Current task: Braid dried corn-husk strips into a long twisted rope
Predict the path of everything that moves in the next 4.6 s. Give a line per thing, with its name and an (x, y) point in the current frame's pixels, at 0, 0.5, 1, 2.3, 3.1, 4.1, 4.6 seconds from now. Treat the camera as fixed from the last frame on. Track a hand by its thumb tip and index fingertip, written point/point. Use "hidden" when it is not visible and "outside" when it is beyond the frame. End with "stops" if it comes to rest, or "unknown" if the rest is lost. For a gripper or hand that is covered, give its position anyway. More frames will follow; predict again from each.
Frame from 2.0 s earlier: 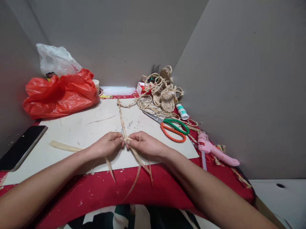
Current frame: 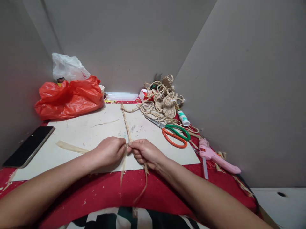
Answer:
left hand: (127, 147)/(124, 154) (133, 169)/(131, 171) (131, 143)/(130, 152) (134, 144)/(129, 150) (124, 154)/(123, 155) (130, 147)/(130, 155) (132, 148)/(129, 156)
right hand: (128, 144)/(131, 150) (128, 146)/(128, 150) (130, 144)/(130, 151) (140, 140)/(138, 147) (128, 144)/(134, 154) (131, 149)/(131, 157) (134, 150)/(137, 159)

